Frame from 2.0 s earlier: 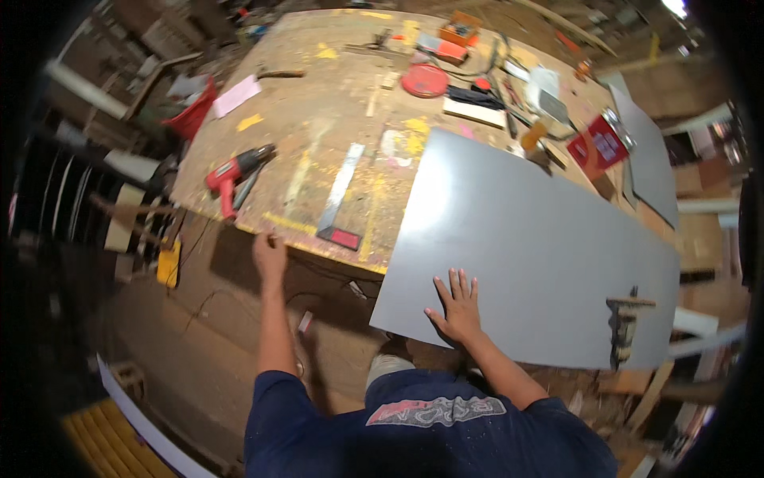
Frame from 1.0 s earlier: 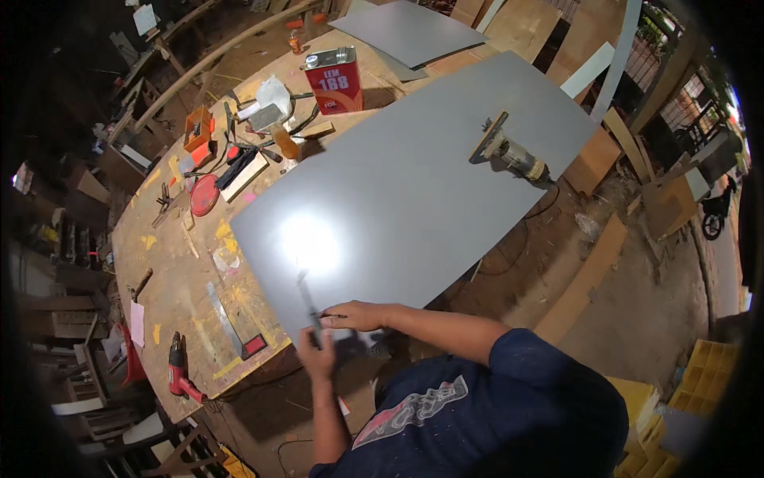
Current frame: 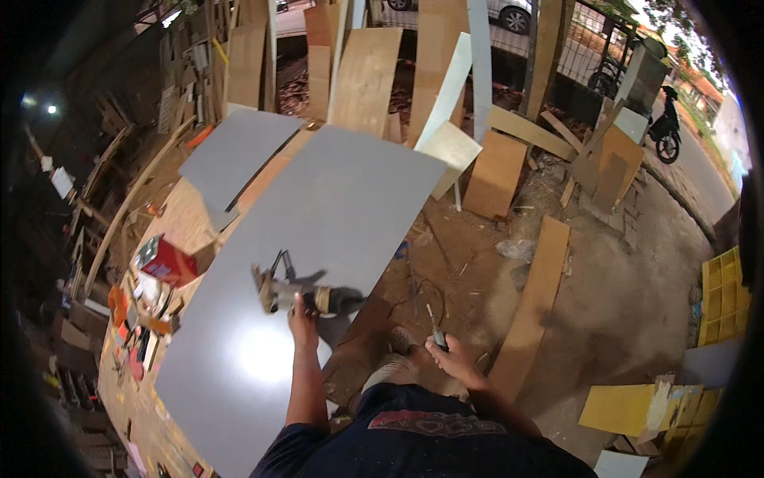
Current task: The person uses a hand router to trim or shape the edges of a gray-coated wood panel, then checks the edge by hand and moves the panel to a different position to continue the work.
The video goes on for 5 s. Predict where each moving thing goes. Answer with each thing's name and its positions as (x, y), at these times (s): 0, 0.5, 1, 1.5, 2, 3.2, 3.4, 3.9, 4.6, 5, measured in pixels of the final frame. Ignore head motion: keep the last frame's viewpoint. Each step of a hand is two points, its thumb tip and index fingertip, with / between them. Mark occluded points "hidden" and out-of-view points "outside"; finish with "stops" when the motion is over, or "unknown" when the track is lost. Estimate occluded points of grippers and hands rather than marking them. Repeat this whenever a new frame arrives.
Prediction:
hand router with wooden edge guide: (303, 299) (301, 299) (338, 263) (384, 218) (403, 250) (330, 191) (324, 204) (339, 196) (357, 187) (358, 189)
screwdriver with gray-green handle: (437, 332) (384, 211) (369, 197) (369, 197) (369, 197) (369, 197) (369, 197) (354, 192) (381, 168) (384, 166)
left hand: (292, 298)/(301, 298) (287, 306)/(300, 297) (321, 278)/(324, 277) (389, 234)/(373, 252) (403, 270)/(391, 281) (320, 228)/(324, 218) (317, 240)/(322, 230) (320, 232)/(321, 222) (339, 211)/(324, 220) (345, 211)/(327, 220)
right hand: (428, 342)/(431, 344) (390, 233)/(386, 217) (386, 190)/(387, 175) (362, 169)/(363, 163) (338, 165)/(331, 154) (442, 185)/(446, 185) (420, 181)/(423, 177) (368, 184)/(367, 189) (391, 156)/(386, 161) (393, 155)/(388, 163)

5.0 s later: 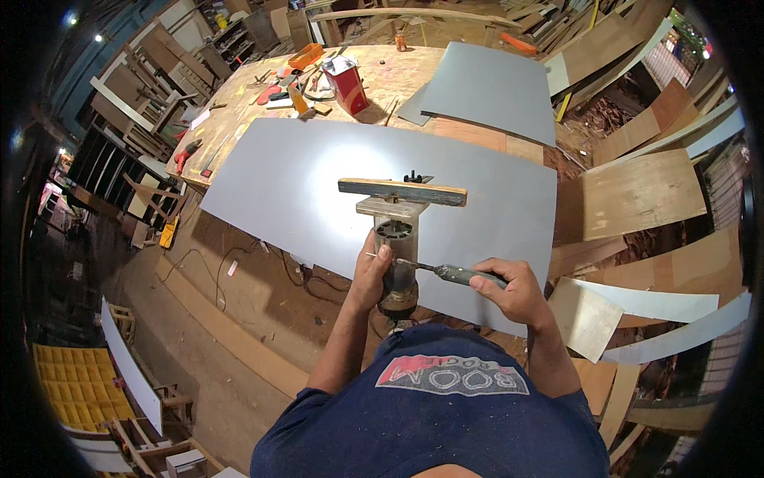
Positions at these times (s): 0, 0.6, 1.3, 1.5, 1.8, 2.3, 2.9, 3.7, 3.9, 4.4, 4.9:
hand router with wooden edge guide: (396, 255) (395, 254) (398, 254) (399, 256) (398, 253) (410, 246) (426, 246) (417, 252) (397, 255) (390, 264) (392, 268)
screwdriver with gray-green handle: (454, 274) (457, 286) (459, 278) (458, 274) (473, 270) (485, 263) (494, 268) (494, 268) (494, 268) (492, 265) (502, 255)
left hand: (383, 246)/(393, 225) (397, 263)/(387, 225) (396, 253)/(397, 230) (397, 249)/(399, 231) (393, 246)/(397, 230) (391, 241)/(412, 219) (419, 249)/(420, 215) (389, 247)/(423, 231) (357, 249)/(413, 234) (342, 254)/(405, 230) (345, 261)/(412, 235)
right hand: (472, 282)/(471, 275) (474, 276)/(460, 301) (465, 293)/(465, 271) (466, 292)/(467, 272) (482, 277)/(489, 261) (482, 273)/(491, 258) (414, 312)/(426, 262) (417, 321)/(425, 265) (456, 290)/(460, 262) (489, 280)/(500, 267) (503, 269)/(510, 265)

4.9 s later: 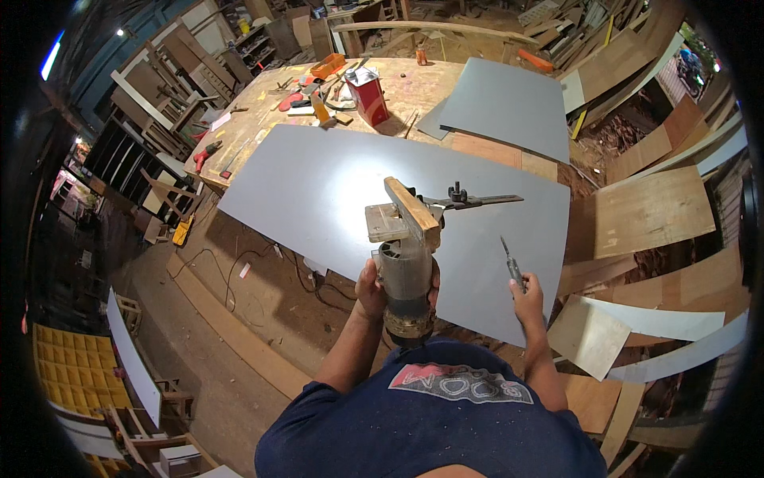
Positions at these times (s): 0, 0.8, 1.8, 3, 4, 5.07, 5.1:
hand router with wooden edge guide: (407, 272) (411, 268) (411, 265) (433, 252) (423, 256) (463, 231) (473, 235)
screwdriver with gray-green handle: (513, 268) (530, 271) (521, 280) (488, 265) (478, 288) (481, 253) (481, 253)
left hand: (363, 262)/(428, 243) (369, 255)/(426, 239) (371, 250)/(430, 243) (432, 234)/(437, 225) (436, 254)/(424, 233) (442, 209)/(481, 227) (454, 215)/(489, 237)
right hand: (513, 282)/(520, 278) (526, 284)/(533, 280) (521, 295)/(534, 284) (504, 281)/(506, 267) (483, 282)/(480, 298) (431, 278)/(462, 259) (441, 280)/(472, 264)

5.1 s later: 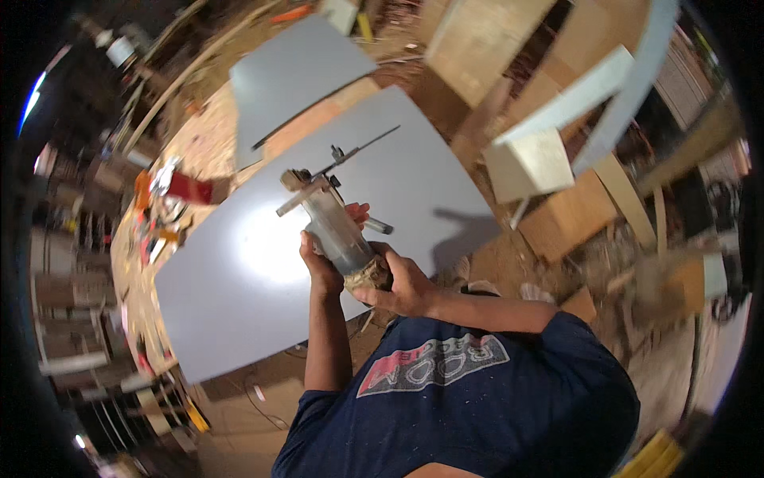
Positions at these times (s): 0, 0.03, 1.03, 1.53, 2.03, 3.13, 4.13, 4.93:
hand router with wooden edge guide: (338, 233) (350, 226) (580, 263) (579, 259) (547, 258) (516, 239) (484, 199) (436, 139)
left hand: (302, 240)/(349, 210) (316, 233)/(365, 210) (563, 254)/(575, 289) (571, 278)/(568, 251) (533, 276)/(532, 253) unknown
right hand: (356, 297)/(364, 249) (365, 290)/(376, 244) (577, 255)/(589, 234) (564, 262)/(572, 241) (534, 264)/(540, 236) (495, 247)/(504, 217) (470, 195)/(473, 180) (422, 146)/(425, 133)

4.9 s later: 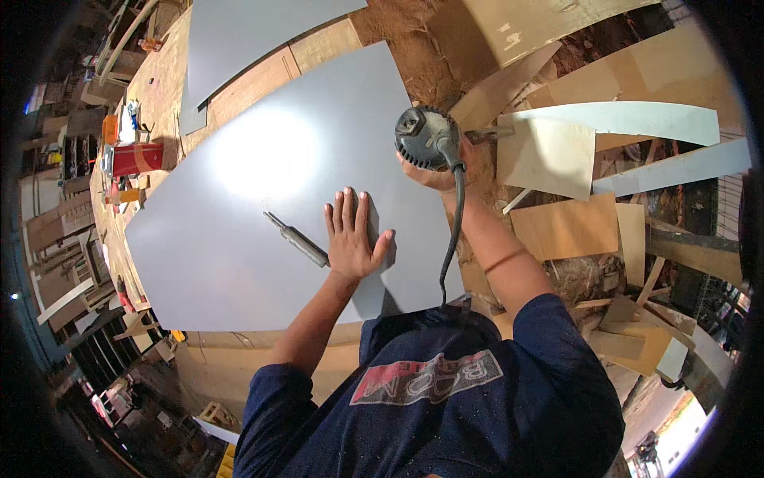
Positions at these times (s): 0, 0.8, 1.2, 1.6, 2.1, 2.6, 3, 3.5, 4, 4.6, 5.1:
hand router with wooden edge guide: (429, 139) (374, 12) (458, 24) (568, 252) (555, 316) (529, 332) (484, 337) (471, 324) (458, 272) (443, 123) (404, 37)
right hand: (404, 147)/(416, 121) (357, 32)/(374, 19) (408, 40)/(427, 18) (528, 230)/(559, 204) (525, 298)/(559, 279) (505, 319)/(534, 297) (473, 327)/(486, 304) (460, 307)/(470, 287) (449, 254)/(459, 234) (405, 138)/(410, 113) (374, 58)/(386, 41)

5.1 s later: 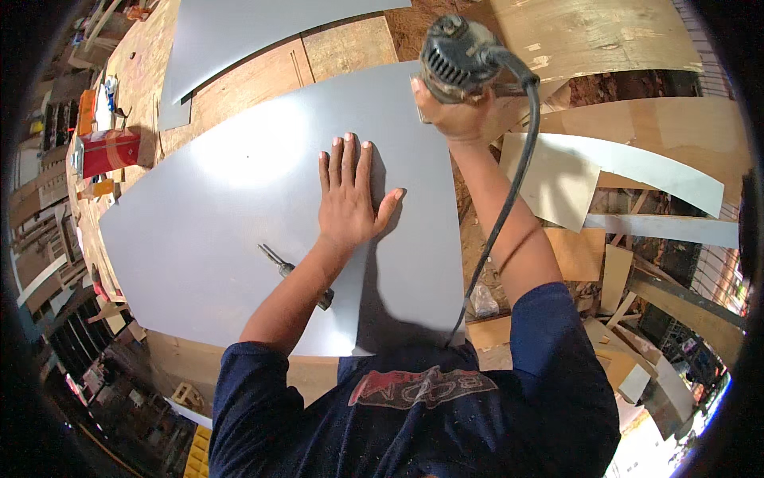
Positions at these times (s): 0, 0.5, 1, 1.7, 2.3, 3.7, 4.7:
hand router with wooden edge guide: (456, 65) (449, 6) (573, 288) (544, 366) (527, 381) (475, 345) (478, 105)
left hand: (399, 191)/(362, 146) (394, 189)/(361, 144) (426, 166)/(443, 143) (437, 270)/(448, 263) (449, 336)/(454, 329) (358, 169)/(325, 133) (363, 179)/(329, 140)
right hand: (413, 83)/(431, 64) (412, 19)/(444, 1) (535, 261)/(571, 238) (522, 350)/(556, 334) (507, 369)/(537, 353) (446, 336)/(478, 315) (421, 124)/(440, 100)

